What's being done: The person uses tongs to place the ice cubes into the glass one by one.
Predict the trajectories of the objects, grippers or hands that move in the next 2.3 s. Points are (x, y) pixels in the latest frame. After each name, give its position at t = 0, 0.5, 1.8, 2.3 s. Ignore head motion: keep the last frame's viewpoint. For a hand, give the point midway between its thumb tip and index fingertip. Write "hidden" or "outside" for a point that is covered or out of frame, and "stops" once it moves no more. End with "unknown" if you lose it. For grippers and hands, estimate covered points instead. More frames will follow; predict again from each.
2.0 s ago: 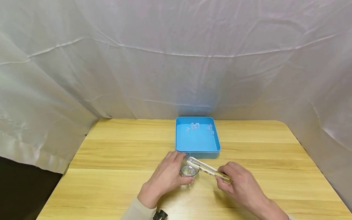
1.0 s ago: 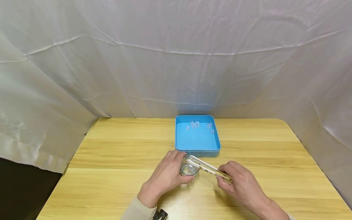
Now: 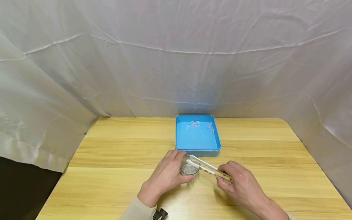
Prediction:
white and gold tongs: (209, 168) (209, 168) (216, 137) hidden
right hand: (220, 175) (220, 175) (226, 143) unknown

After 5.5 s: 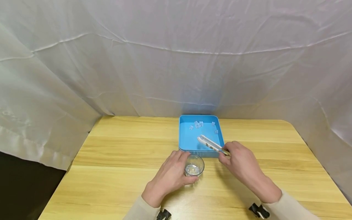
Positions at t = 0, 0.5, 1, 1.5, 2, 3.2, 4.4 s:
white and gold tongs: (214, 146) (214, 161) (213, 170) (214, 170) (214, 170) (221, 145) hidden
clear ice cube: (200, 137) (196, 150) (195, 160) (195, 160) hidden hidden hidden
right hand: (224, 153) (225, 169) (224, 177) (226, 179) (224, 179) (231, 150) unknown

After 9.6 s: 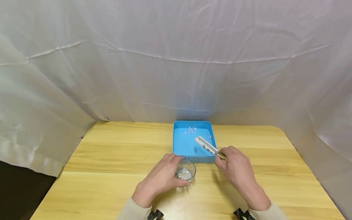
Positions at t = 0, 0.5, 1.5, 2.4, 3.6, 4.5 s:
white and gold tongs: (211, 148) (211, 154) (207, 170) (213, 147) (218, 137) hidden
clear ice cube: (197, 139) (194, 144) (188, 164) hidden hidden hidden
right hand: (219, 156) (220, 163) (216, 176) (223, 154) (228, 144) unknown

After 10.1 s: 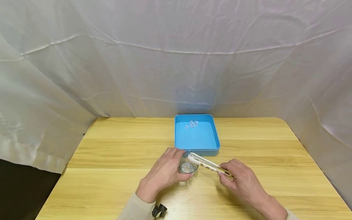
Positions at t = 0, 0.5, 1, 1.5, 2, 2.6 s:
white and gold tongs: (210, 165) (210, 166) (210, 166) (211, 167) (213, 156) hidden
right hand: (220, 170) (220, 171) (220, 172) (221, 172) (222, 161) unknown

